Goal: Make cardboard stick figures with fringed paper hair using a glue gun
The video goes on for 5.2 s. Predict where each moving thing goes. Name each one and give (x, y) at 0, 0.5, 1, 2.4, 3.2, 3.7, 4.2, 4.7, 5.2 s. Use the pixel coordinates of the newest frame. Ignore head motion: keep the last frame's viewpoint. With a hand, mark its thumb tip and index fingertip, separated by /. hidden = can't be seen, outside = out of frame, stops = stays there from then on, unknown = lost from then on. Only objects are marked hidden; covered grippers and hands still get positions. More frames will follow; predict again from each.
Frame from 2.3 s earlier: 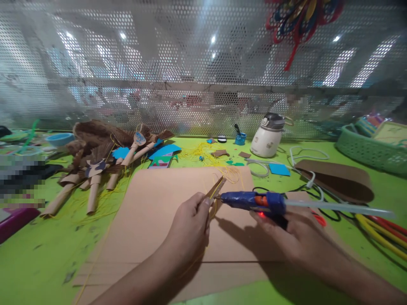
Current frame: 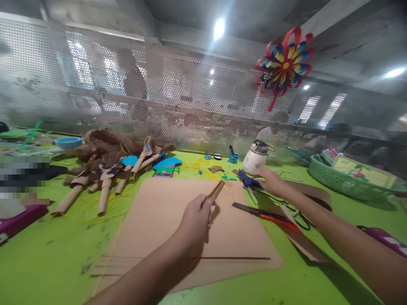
folded brown paper strip with yellow string: (213, 196) (230, 211) (235, 218) (235, 234) (235, 218) (233, 220) (230, 216) (230, 217) (228, 212)
left hand: (214, 199)/(216, 208) (232, 211)/(230, 224) (239, 219)/(232, 232) (238, 227)/(247, 239) (238, 217)/(239, 229) (238, 220)/(238, 231) (234, 218)/(233, 227) (233, 222)/(233, 228) (228, 217)/(232, 222)
right hand: (255, 180)/(251, 178) (245, 208)/(234, 191) (246, 222)/(241, 212) (250, 228)/(245, 223) (239, 208)/(234, 194) (243, 204)/(237, 192) (235, 209)/(234, 187) (237, 210)/(236, 186) (235, 205)/(236, 186)

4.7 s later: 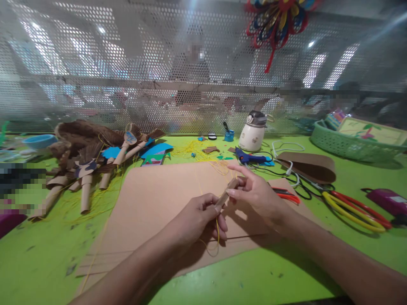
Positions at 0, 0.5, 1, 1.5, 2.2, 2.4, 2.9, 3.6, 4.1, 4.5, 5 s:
blue hot glue gun: (248, 158) (248, 158) (248, 158) (248, 158) (248, 158) (248, 158) (248, 158) (244, 157) (244, 157) (251, 158) (272, 163)
folded brown paper strip with yellow string: (222, 201) (218, 196) (224, 200) (203, 183) (186, 178) (189, 180) (184, 178) (197, 189) (195, 190) (195, 190) (193, 188)
left hand: (224, 206)/(226, 212) (219, 201)/(223, 207) (225, 205)/(229, 217) (207, 185)/(212, 190) (187, 174)/(189, 178) (188, 175)/(190, 178) (182, 174)/(185, 177) (197, 184)/(199, 190) (197, 183)/(198, 189) (196, 183)/(197, 189) (194, 181)/(194, 186)
right hand: (228, 192)/(228, 166) (225, 188)/(228, 167) (224, 195)/(225, 165) (221, 193)/(216, 183) (196, 235)/(204, 253) (194, 248)/(202, 256) (208, 275)/(199, 273) (252, 154)/(252, 158) (252, 162)/(246, 156) unknown

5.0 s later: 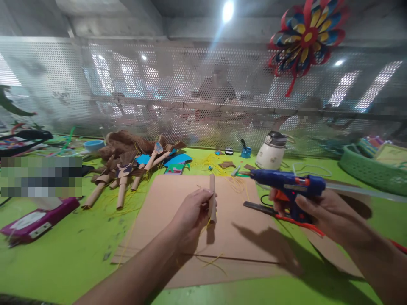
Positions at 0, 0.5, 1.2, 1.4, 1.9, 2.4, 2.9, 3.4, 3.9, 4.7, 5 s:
blue hot glue gun: (293, 186) (275, 208) (265, 211) (266, 211) (265, 213) (265, 214) (266, 218) (266, 215) (266, 219) (267, 218) (266, 214)
folded brown paper strip with yellow string: (212, 199) (215, 200) (219, 203) (220, 204) (220, 205) (221, 205) (220, 207) stops
left hand: (214, 193)/(214, 198) (216, 195)/(216, 199) (222, 198)/(221, 203) (222, 199)/(221, 204) (223, 200)/(222, 205) (223, 201)/(221, 206) (223, 203)/(220, 207) (224, 205)/(222, 208) stops
right hand: (295, 199)/(279, 197) (277, 223)/(267, 230) (270, 224)/(259, 225) (271, 225)/(260, 226) (271, 229)/(259, 228) (273, 232)/(264, 231) (277, 239)/(267, 236) (273, 232)/(265, 234) (275, 237)/(269, 238) (273, 232)/(263, 231) (272, 228)/(260, 224)

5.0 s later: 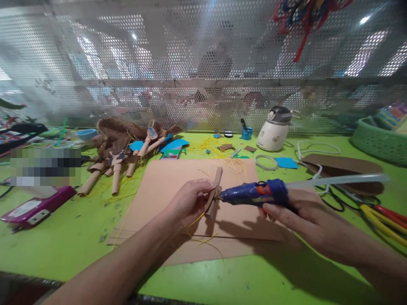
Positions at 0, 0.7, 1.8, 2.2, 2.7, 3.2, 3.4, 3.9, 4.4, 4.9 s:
blue hot glue gun: (259, 195) (261, 193) (263, 193) (264, 193) (261, 201) (261, 205) (264, 193) (258, 197) (256, 207) (286, 166)
right hand: (265, 209)/(254, 205) (265, 207)/(260, 215) (266, 203)/(275, 226) (268, 204)/(270, 219) (268, 213)/(258, 215) (270, 216)/(266, 224) (270, 206)/(275, 225) (266, 208)/(272, 227) (268, 217)/(268, 230) (286, 172)/(275, 182)

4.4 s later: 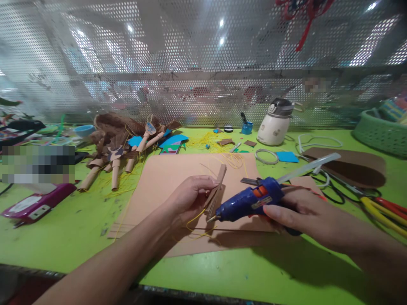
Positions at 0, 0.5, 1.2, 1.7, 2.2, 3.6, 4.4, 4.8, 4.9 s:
blue hot glue gun: (255, 199) (287, 157) (257, 159) (255, 161) (261, 157) stops
folded brown paper strip with yellow string: (216, 189) (215, 184) (215, 183) (217, 187) (225, 194) (231, 186) (232, 183) (228, 187) (228, 186)
left hand: (220, 187)/(216, 188) (221, 182)/(217, 185) (221, 182)/(215, 184) (224, 188)/(218, 188) (233, 194)/(230, 196) (234, 198)/(234, 200) (225, 192)/(236, 188) (234, 188)/(233, 197) (233, 189)/(230, 197)
right hand: (267, 209)/(267, 222) (286, 164)/(275, 175) (262, 167)/(255, 159) (268, 163)/(258, 157) (230, 173)/(232, 184) (244, 161)/(247, 167) (246, 159)/(248, 165) (240, 166)/(242, 173) (240, 166)/(242, 173)

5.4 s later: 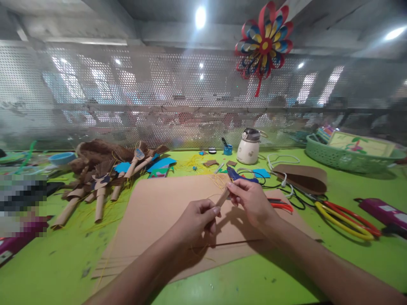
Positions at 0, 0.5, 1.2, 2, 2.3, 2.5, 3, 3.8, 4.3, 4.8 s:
folded brown paper strip with yellow string: (219, 204) (219, 201) (220, 205) (220, 198) (223, 194) (226, 197) (207, 209) (204, 212) (205, 197) (206, 201)
left hand: (223, 210)/(219, 218) (218, 201)/(225, 213) (224, 214)/(223, 216) (223, 212)/(224, 210) (215, 210)/(226, 206) (207, 198)/(219, 199) (205, 191)/(209, 190) (199, 185)/(204, 182) (214, 195)/(215, 196) (211, 199)/(214, 195)
right hand: (227, 184)/(230, 192) (234, 176)/(236, 184) (231, 179)/(234, 187) (225, 186)/(231, 171) (226, 185)/(229, 170) (224, 189)/(224, 170) (203, 207)/(200, 178) (208, 217)/(211, 233) (206, 215)/(210, 224) (218, 197)/(224, 211)

